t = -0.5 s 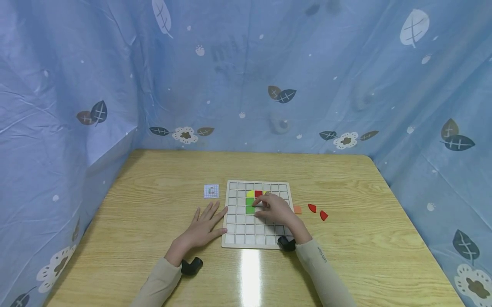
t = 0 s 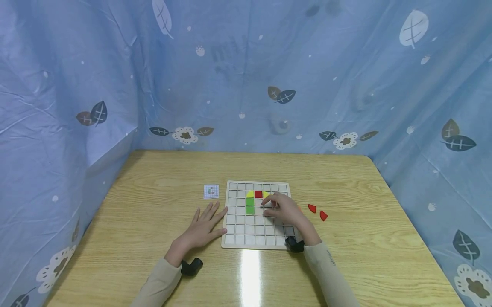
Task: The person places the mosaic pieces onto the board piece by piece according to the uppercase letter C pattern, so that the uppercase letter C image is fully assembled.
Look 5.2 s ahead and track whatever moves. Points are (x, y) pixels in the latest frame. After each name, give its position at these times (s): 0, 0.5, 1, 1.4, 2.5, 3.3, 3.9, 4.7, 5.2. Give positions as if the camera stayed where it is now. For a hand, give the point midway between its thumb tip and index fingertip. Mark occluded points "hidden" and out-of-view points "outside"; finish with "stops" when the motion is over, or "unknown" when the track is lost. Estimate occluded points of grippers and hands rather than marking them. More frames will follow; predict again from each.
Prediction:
red quarter-circle tile: (312, 208) (312, 208) hidden hidden (312, 207) (306, 204) (290, 205) (270, 211) (260, 214)
right hand: (264, 211) (275, 209) (287, 210) (298, 209) (317, 211) (311, 208) (295, 209) (274, 214) (264, 218)

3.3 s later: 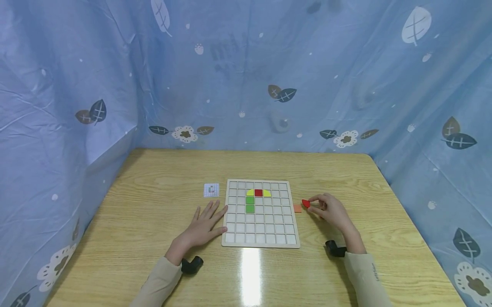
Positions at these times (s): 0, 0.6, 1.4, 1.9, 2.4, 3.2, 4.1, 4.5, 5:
red quarter-circle tile: (306, 203) (290, 204) (270, 209) (260, 213) (251, 216) stops
right hand: (311, 207) (295, 207) (274, 213) (264, 217) (255, 219) (255, 221) (257, 220) (267, 218) (282, 213)

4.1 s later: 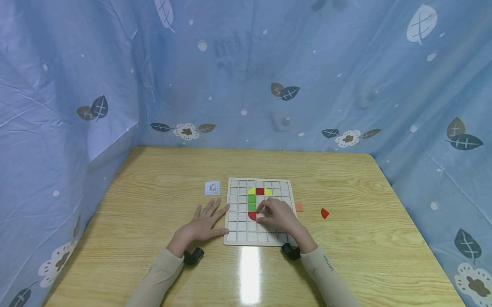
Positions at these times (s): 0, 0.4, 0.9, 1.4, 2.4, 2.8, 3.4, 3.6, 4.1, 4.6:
orange square tile: (299, 207) (299, 207) (299, 207) (299, 207) (300, 207) (301, 205) (292, 205) (287, 206) (276, 210) (267, 213)
right hand: (258, 219) (268, 216) (283, 212) (297, 207) (305, 209) (306, 207) (297, 207) (292, 208) (280, 212) (271, 216)

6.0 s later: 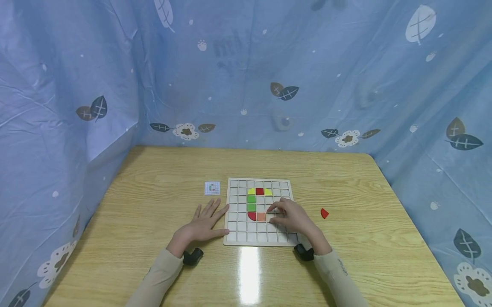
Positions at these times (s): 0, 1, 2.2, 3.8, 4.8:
red quarter-circle tile: (324, 213) hidden (325, 213) (323, 207) (298, 206)
right hand: (271, 219) (295, 215) (322, 215) (328, 209) (301, 209)

